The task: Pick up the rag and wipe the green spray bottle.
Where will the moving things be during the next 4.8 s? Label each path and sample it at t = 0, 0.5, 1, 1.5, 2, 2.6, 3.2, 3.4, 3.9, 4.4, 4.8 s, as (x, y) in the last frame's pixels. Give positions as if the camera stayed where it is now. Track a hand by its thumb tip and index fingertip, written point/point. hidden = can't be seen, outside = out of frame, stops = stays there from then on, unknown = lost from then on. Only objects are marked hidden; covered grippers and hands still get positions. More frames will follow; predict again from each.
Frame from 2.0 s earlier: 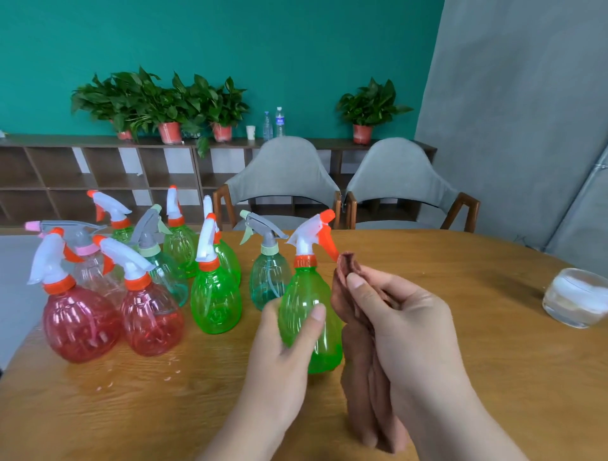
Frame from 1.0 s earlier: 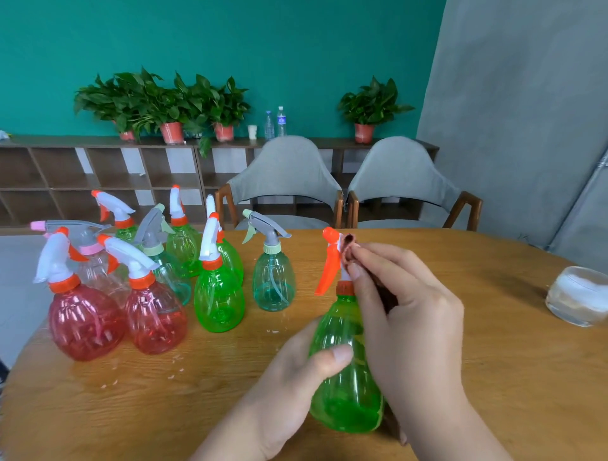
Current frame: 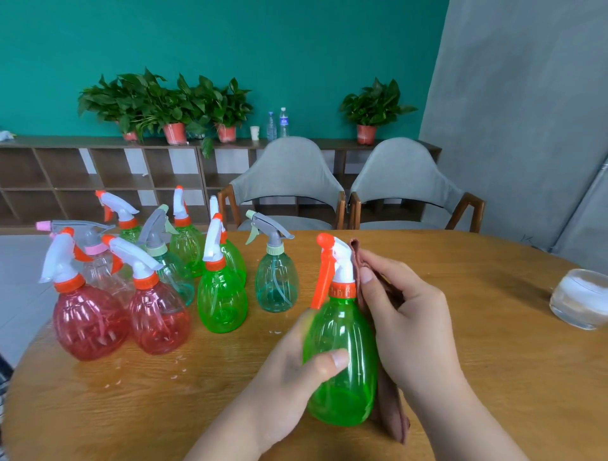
brown rag: (386, 385) (375, 395) (364, 383) (361, 366) (377, 299) (386, 377) (393, 365) (386, 348) (400, 326) (391, 390) (383, 401)
green spray bottle with white and orange head: (340, 340) (328, 335) (314, 328) (314, 323) (339, 342) (340, 338) (341, 334) (338, 332) (350, 329) (339, 323) (343, 313)
left hand: (345, 362)/(349, 307) (337, 351)/(351, 322) (315, 322)/(340, 309) (310, 320)/(332, 302) (345, 350)/(335, 289) unknown
right hand: (365, 273)/(355, 249) (351, 280)/(346, 281) (336, 277)/(314, 297) (332, 291)/(324, 277) (342, 285)/(342, 269) (364, 269)/(359, 251) (375, 283)/(351, 274) (384, 270)/(356, 270) (397, 253)/(373, 233) (361, 271)/(329, 279) (361, 273)/(352, 301)

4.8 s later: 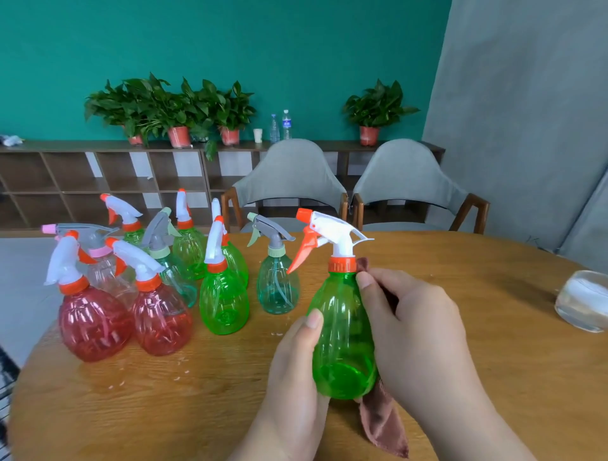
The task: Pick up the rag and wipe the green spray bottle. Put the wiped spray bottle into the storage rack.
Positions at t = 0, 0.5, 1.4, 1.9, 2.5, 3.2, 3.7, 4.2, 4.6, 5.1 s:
brown rag: (380, 404) (363, 368) (336, 426) (336, 426) (336, 426) (336, 426) (336, 426) hidden hidden hidden
green spray bottle with white and orange head: (342, 316) (338, 326) (269, 322) (253, 338) (243, 326) (207, 322) stops
red spray bottle with white and orange head: (91, 310) (91, 310) (91, 310) (91, 310) (91, 310) (91, 310) (91, 310) (82, 314) (68, 314) outside
red spray bottle with white and orange head: (160, 308) (160, 308) (160, 308) (160, 308) (160, 308) (160, 308) (160, 308) (159, 309) (144, 310) outside
left hand: (332, 316)/(353, 304) (338, 329)/(349, 330) (277, 337)/(272, 314) (257, 355)/(254, 315) (239, 349)/(219, 301) (121, 407)/(113, 366) outside (67, 274)/(74, 258) (41, 277)/(41, 283) outside
right hand: (361, 275)/(351, 303) (369, 269)/(368, 254) (360, 323)/(363, 310) (259, 345)/(274, 290) (238, 338)/(261, 289) (140, 384)/(161, 410) outside/(27, 387) (128, 263)/(143, 250) (122, 272)/(115, 279) outside

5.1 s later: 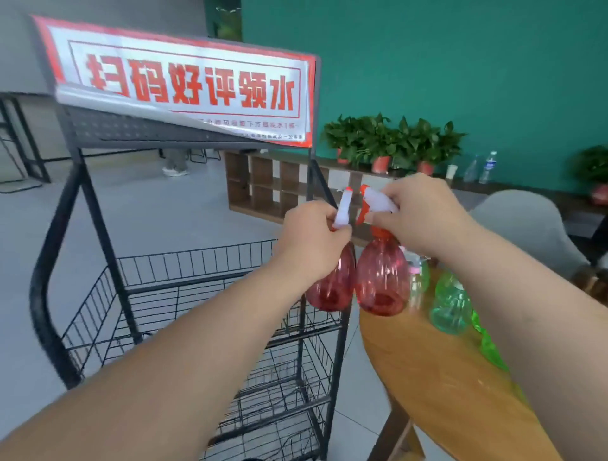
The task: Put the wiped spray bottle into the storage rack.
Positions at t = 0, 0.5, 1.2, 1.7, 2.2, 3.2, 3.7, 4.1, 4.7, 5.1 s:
red spray bottle with white and orange head: (333, 266) (193, 253) (140, 279) (142, 284) (145, 286) (132, 280) stops
red spray bottle with white and orange head: (382, 261) (239, 250) (178, 272) (167, 271) (165, 270) (174, 261) stops
clear pink spray bottle with grey head: (414, 283) (414, 283) (414, 283) (414, 283) (414, 283) (414, 283) (414, 283) (411, 280) (399, 278) (412, 257)
green spray bottle with white and orange head: (423, 271) (423, 271) (423, 271) (423, 271) (423, 271) (423, 271) (423, 271) (423, 271) (414, 263) (430, 228)
left hand: (343, 225)/(339, 234) (192, 215)/(185, 222) (119, 245)/(122, 249) (118, 250)/(123, 256) (125, 253)/(122, 249) (287, 248)/(285, 225) (411, 270)/(410, 248) (420, 270)/(417, 244) (395, 259)/(403, 242) (404, 231)/(397, 196)
right hand: (369, 212)/(400, 222) (220, 202)/(241, 206) (171, 228)/(179, 242) (163, 254)/(170, 252) (155, 256)/(168, 254) (322, 246)/(324, 237) (442, 257)/(433, 251) (435, 238)/(438, 234) (420, 241)/(419, 240) (429, 199)/(437, 206)

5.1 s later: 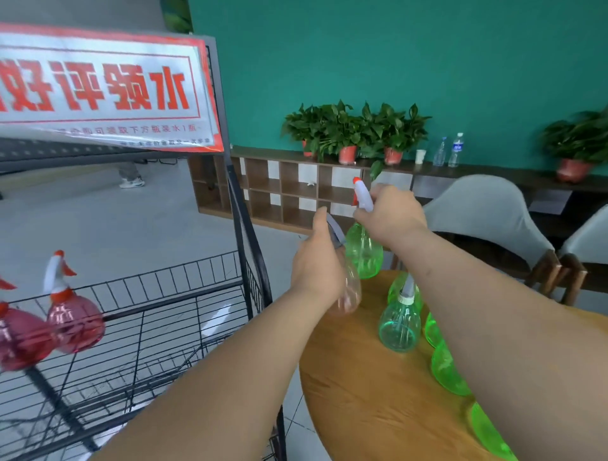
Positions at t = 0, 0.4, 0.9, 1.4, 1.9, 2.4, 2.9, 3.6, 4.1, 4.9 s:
clear pink spray bottle with grey head: (346, 276) (278, 269) (114, 294) (102, 300) (121, 300) (122, 302) (125, 301) (118, 301) stops
green spray bottle with white and orange head: (364, 240) (334, 227) (174, 268) (145, 293) (157, 289) (150, 293) (151, 295) (168, 303) stops
green spray bottle with white and orange head: (401, 289) (401, 289) (401, 289) (401, 289) (401, 289) (401, 289) (401, 289) (401, 289) (407, 288) (417, 286)
left hand: (332, 247)/(322, 205) (274, 209)/(250, 169) (109, 240)/(82, 190) (92, 270)/(76, 234) (101, 283)/(104, 250) (99, 282)/(101, 263) (107, 284)/(89, 254) (159, 274)/(133, 231) (342, 286)/(324, 239) (415, 300)/(401, 275)
right hand: (361, 205)/(371, 213) (318, 164)/(330, 169) (150, 202)/(171, 202) (138, 243)/(153, 255) (155, 257)/(167, 255) (147, 266)/(163, 266) (143, 275)/(168, 260) (176, 263)/(203, 238) (357, 268)/(358, 256) (429, 264)/(419, 263)

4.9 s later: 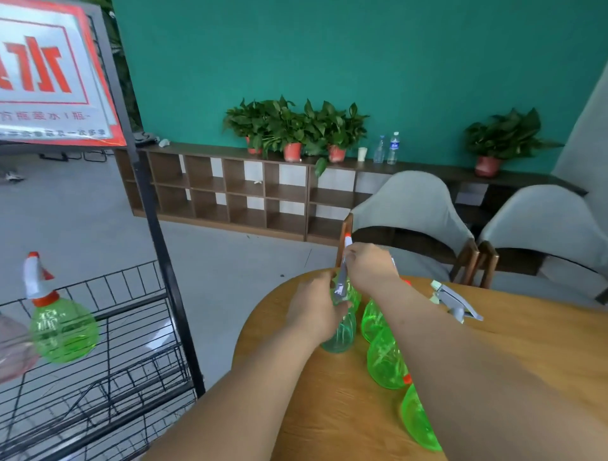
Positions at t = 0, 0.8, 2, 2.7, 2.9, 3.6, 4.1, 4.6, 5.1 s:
teal spray bottle with grey head: (340, 318) (305, 306) (67, 288) (110, 290) (116, 290) (124, 287) (125, 285) (120, 281) (120, 281)
green spray bottle with white and orange head: (351, 285) (327, 276) (104, 294) (109, 323) (121, 327) (127, 328) (128, 329) (127, 329) (137, 331)
left hand: (348, 300)/(335, 275) (310, 277)/(306, 275) (79, 242)/(69, 239) (107, 261)/(111, 263) (117, 276)/(119, 274) (124, 275)/(120, 266) (124, 277)/(119, 268) (105, 290)/(93, 270) (85, 264)/(98, 228)
right hand: (361, 262)/(352, 262) (341, 235)/(338, 231) (112, 217)/(96, 194) (106, 279)/(100, 242) (121, 286)/(124, 251) (120, 302)/(128, 260) (121, 301)/(125, 262) (107, 319)/(129, 278) (143, 303)/(155, 278)

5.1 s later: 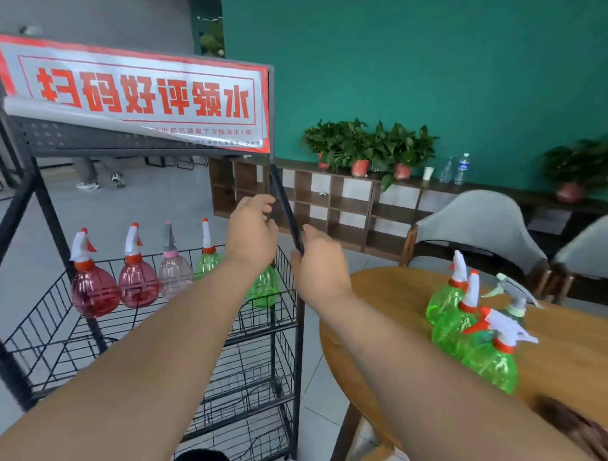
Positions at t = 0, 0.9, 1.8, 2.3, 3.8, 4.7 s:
green spray bottle with white and orange head: (494, 359) (494, 359) (499, 365) (474, 342) (213, 274) (212, 286)
green spray bottle with white and orange head: (459, 323) (459, 323) (454, 329) (424, 308) (175, 283) (177, 295)
left hand: (263, 222)/(271, 201) (457, 313)/(460, 289) (469, 311)/(467, 298) (439, 282)/(434, 278) (169, 255)/(172, 260) (171, 280)/(170, 273)
right hand: (299, 247)/(303, 235) (493, 333)/(503, 298) (493, 349)/(499, 320) (468, 318)/(477, 307) (207, 241)/(223, 241) (208, 273)/(221, 267)

